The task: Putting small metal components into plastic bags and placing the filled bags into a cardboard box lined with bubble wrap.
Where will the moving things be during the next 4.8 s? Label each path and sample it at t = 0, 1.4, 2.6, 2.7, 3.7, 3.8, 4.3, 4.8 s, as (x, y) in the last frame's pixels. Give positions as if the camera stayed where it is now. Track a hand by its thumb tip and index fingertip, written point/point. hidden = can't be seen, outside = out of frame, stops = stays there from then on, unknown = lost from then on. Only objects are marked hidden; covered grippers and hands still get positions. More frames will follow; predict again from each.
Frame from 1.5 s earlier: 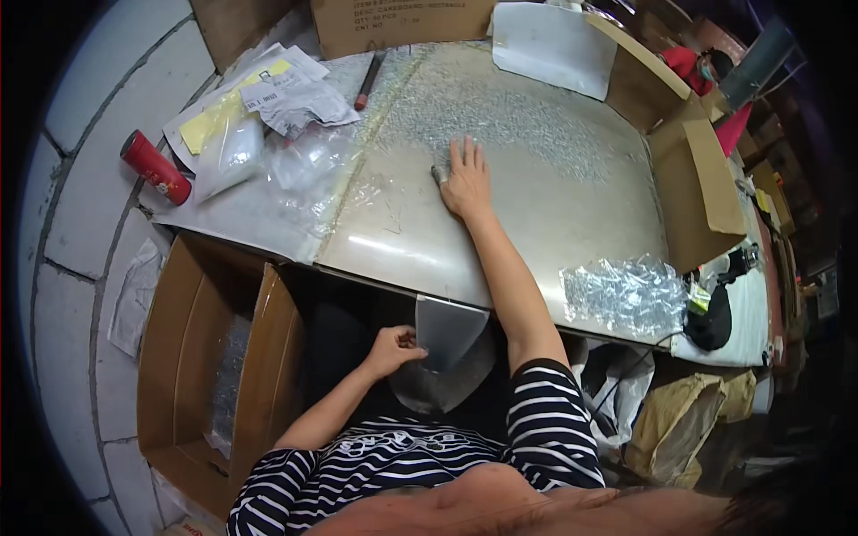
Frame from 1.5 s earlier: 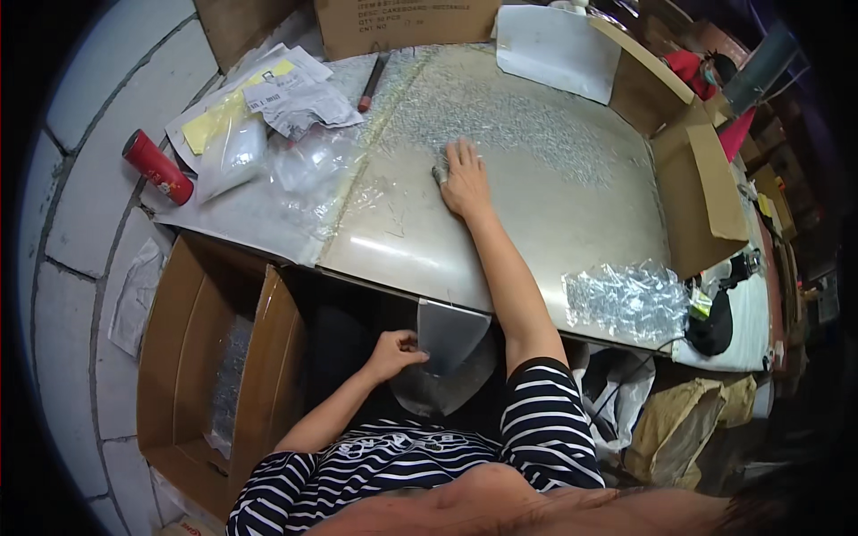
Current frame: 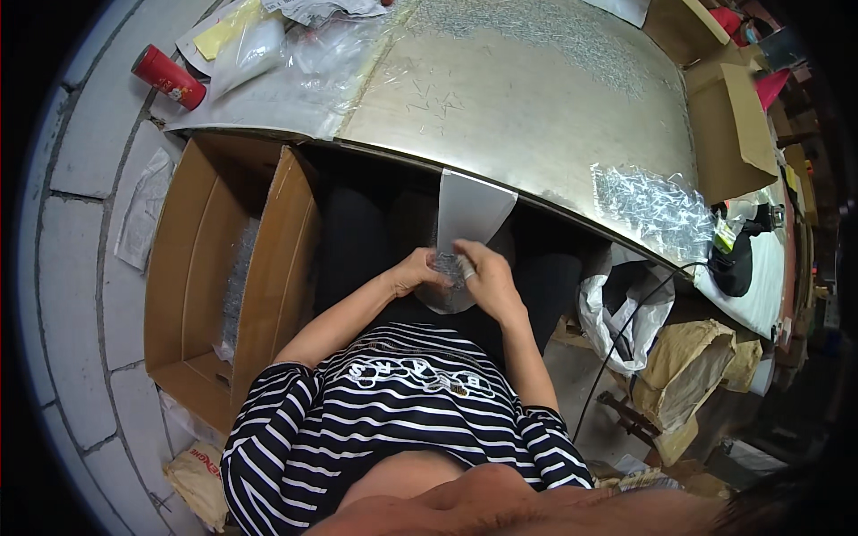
small clear plastic bag: hidden (364, 78) (447, 246) (446, 246) (449, 278) (449, 276) (442, 274) (440, 275)
pile of small metal pins: (536, 29) (531, 35) (528, 85) (528, 85) (528, 85) (528, 85) (519, 60) (516, 35)
left hand: (449, 283)/(457, 270) (392, 107)/(362, 79) (455, 218)/(435, 235) (447, 220)/(426, 234) (437, 260)/(432, 256) (437, 257)/(434, 252) (437, 230)/(436, 259) (447, 272)/(457, 263)
right hand: (464, 265)/(456, 248) (591, 63)/(611, 63) (462, 227)/(468, 227) (462, 232)/(468, 230) (469, 273)/(475, 262) (481, 265)/(486, 251) (510, 164)/(509, 125) (513, 235)/(504, 204)

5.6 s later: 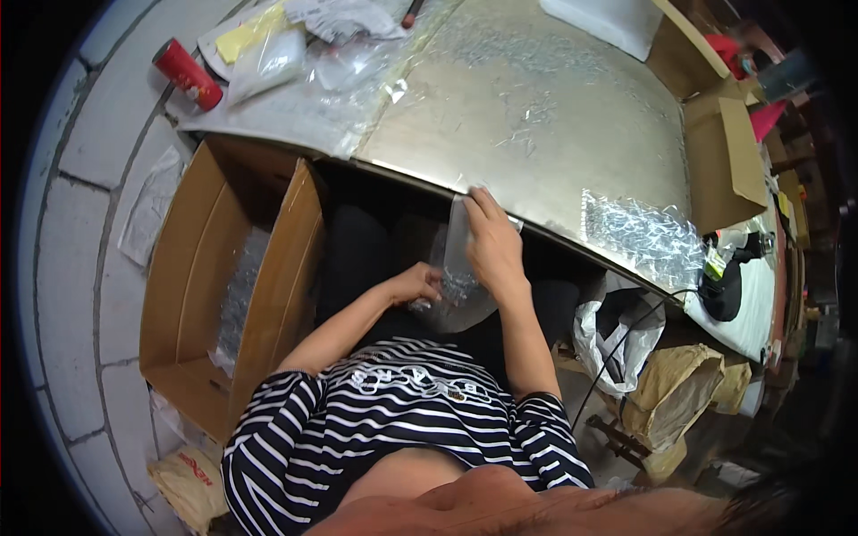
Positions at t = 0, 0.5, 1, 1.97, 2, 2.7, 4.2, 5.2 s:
small clear plastic bag: (445, 292) (447, 291) (445, 308) (589, 215) stops
small clear plastic bag: hidden hidden (417, 319) (405, 324) (401, 321) (424, 252) (451, 272) (458, 294)
left hand: (438, 301)/(448, 292) (451, 301)/(456, 287) (445, 314)/(457, 298) (413, 326)/(421, 313) (410, 327)/(418, 315) (424, 234)/(420, 251) (456, 261)/(455, 250) (456, 304)/(468, 288)
right hand: (480, 226)/(467, 194) (474, 286)/(465, 265) (474, 287)/(469, 270) (594, 221)/(618, 201) (587, 223)/(607, 201) (512, 153)/(513, 134) (483, 153)/(481, 133) (488, 279)/(477, 256)

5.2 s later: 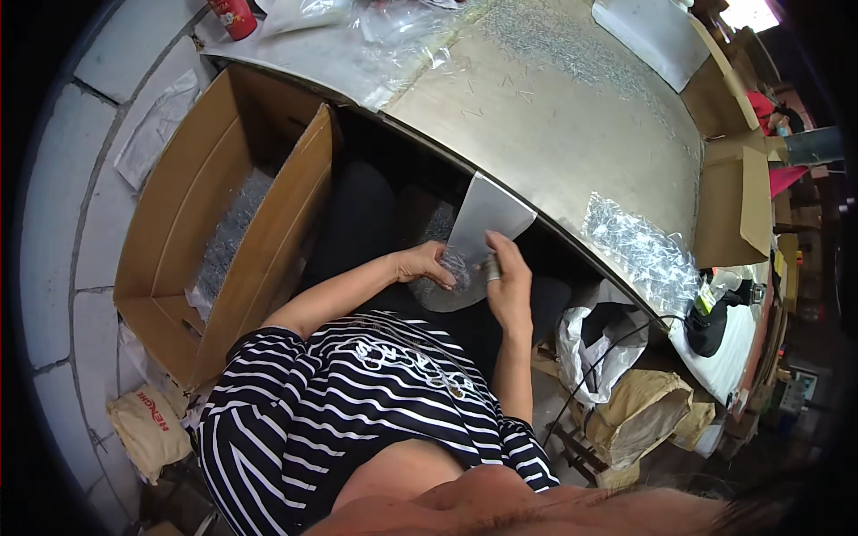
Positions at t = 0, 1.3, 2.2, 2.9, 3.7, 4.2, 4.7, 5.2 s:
small clear plastic bag: (454, 272) (591, 218) hidden hidden hidden hidden hidden hidden
bunch of filled plastic bags: (635, 249) (647, 246) (632, 235) (606, 207) (599, 198) (338, 116) (175, 281) (191, 257)
left hand: (452, 282)/(465, 268) (572, 227)/(588, 186) (594, 233)/(601, 189) (593, 219)/(595, 180) (294, 172)/(311, 162) (248, 329)/(251, 331) (265, 328)/(262, 329) (271, 322)/(272, 322)
right hand: (492, 263)/(485, 238) (652, 279)/(655, 282) (653, 224)/(651, 231) (601, 182)/(605, 182) (595, 199)/(609, 174) (356, 116)/(374, 95) (208, 283)/(209, 284) (219, 262)/(220, 264)

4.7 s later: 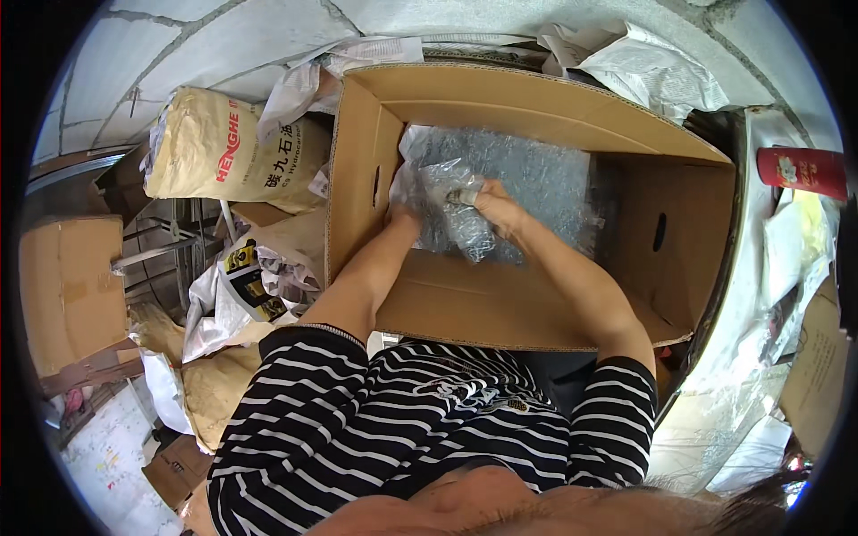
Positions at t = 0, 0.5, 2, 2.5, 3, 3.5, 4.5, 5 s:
bunch of filled plastic bags: (453, 205) (492, 179) (418, 213) (429, 219) (449, 219) stops
left hand: (412, 232)/(407, 222) (423, 237)/(421, 233) (403, 176)/(402, 181) (413, 218)/(406, 225) (411, 224)/(406, 228) (395, 207)/(392, 211) (432, 247)/(433, 238) (432, 251)/(431, 251)
right hand: (451, 199)/(447, 191) (475, 179)/(470, 175) (409, 218)/(416, 197) (511, 200)/(506, 188) (604, 261)/(603, 243) (607, 247)/(603, 227) stops

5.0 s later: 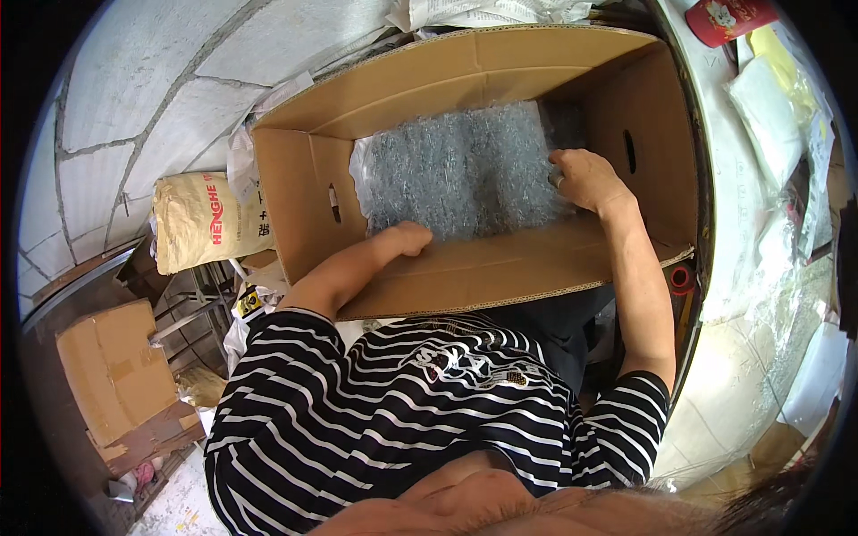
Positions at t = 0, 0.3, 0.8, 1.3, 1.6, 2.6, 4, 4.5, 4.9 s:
small clear plastic bag: hidden hidden hidden hidden hidden hidden (748, 308) (701, 335) (611, 424)
pile of small metal pins: hidden hidden hidden hidden (781, 358) (781, 358) (746, 386) (738, 406) (716, 465)
left hand: (419, 245)/(420, 246) (408, 217)/(400, 220) (416, 223)/(409, 222) (466, 196)/(455, 195) (488, 186)/(476, 187) (701, 366)/(728, 355) (720, 324)/(748, 301) (695, 340)/(694, 337) (627, 412)/(627, 411)
right hand: (568, 183)/(558, 164) (556, 179)/(559, 170) (565, 169)/(566, 154) (652, 285)/(666, 270) (642, 387)/(652, 386) (743, 434)/(737, 445) (703, 407)/(718, 408) (685, 411)/(705, 410) (624, 429)/(637, 427)

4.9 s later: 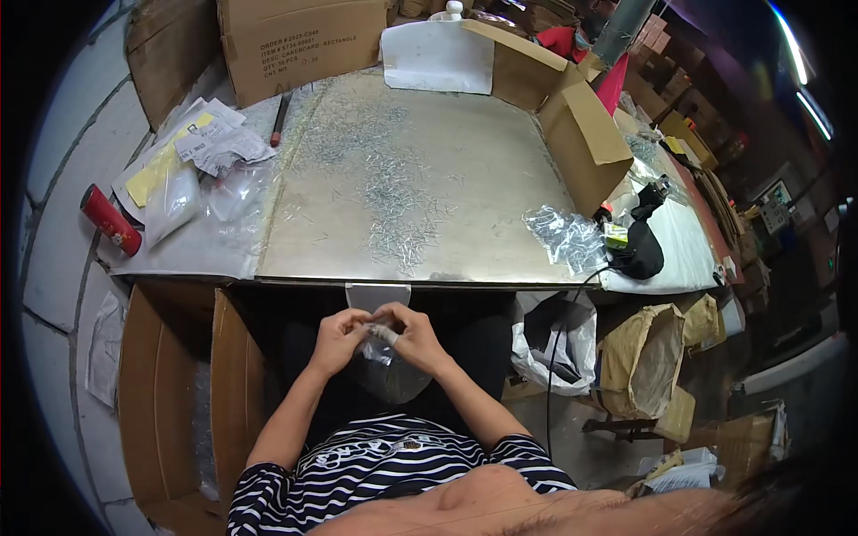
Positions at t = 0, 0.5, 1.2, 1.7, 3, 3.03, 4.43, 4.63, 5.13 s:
small clear plastic bag: (377, 344) (372, 390) (372, 353) (384, 365) (379, 384) (382, 383) (549, 229) stops
small clear plastic bag: hidden hidden hidden hidden hidden hidden (257, 194) (268, 209) (296, 243)
pile of small metal pins: (389, 188) (389, 188) (385, 180) (387, 166) (387, 166) (387, 166) (379, 159) (384, 164) (384, 173)
left hand: (368, 327)/(366, 327) (371, 382)/(369, 378) (372, 337)/(367, 327) (373, 333)/(390, 333) (379, 364)/(389, 367) (379, 360)/(392, 365) (287, 209)/(261, 193) (291, 220)/(264, 209) (307, 282)/(305, 270)
right hand: (375, 330)/(375, 315) (378, 380)/(377, 373) (391, 252)/(385, 225) (394, 255)/(392, 228) (391, 360)/(381, 348) (395, 353)/(388, 338) (385, 221)/(375, 202) (404, 228)/(397, 208) (414, 239)/(403, 219)

